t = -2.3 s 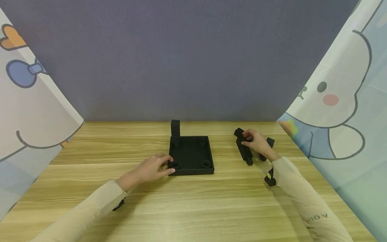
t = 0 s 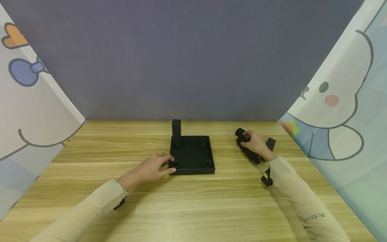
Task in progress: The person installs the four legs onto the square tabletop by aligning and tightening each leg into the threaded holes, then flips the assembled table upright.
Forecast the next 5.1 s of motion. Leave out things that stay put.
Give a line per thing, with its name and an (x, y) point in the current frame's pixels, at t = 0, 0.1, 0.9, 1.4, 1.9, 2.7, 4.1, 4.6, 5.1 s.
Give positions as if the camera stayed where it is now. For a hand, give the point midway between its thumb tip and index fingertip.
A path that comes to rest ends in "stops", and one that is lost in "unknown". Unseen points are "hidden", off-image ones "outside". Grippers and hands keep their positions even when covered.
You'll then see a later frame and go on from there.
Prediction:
black square table leg: (249, 151) (249, 151) (248, 147) (245, 142) (239, 136) (230, 132) (208, 127) (206, 129) (206, 130)
right hand: (244, 140) (244, 139) (244, 133) (243, 130) (239, 127) (231, 123) (211, 118) (208, 121) (207, 123)

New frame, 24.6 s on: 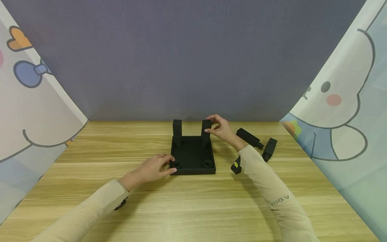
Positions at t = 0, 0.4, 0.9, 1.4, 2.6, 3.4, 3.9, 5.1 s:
right hand: (206, 125) (206, 125) (206, 125) (206, 126) (208, 125) (221, 129) (228, 132) (245, 131)

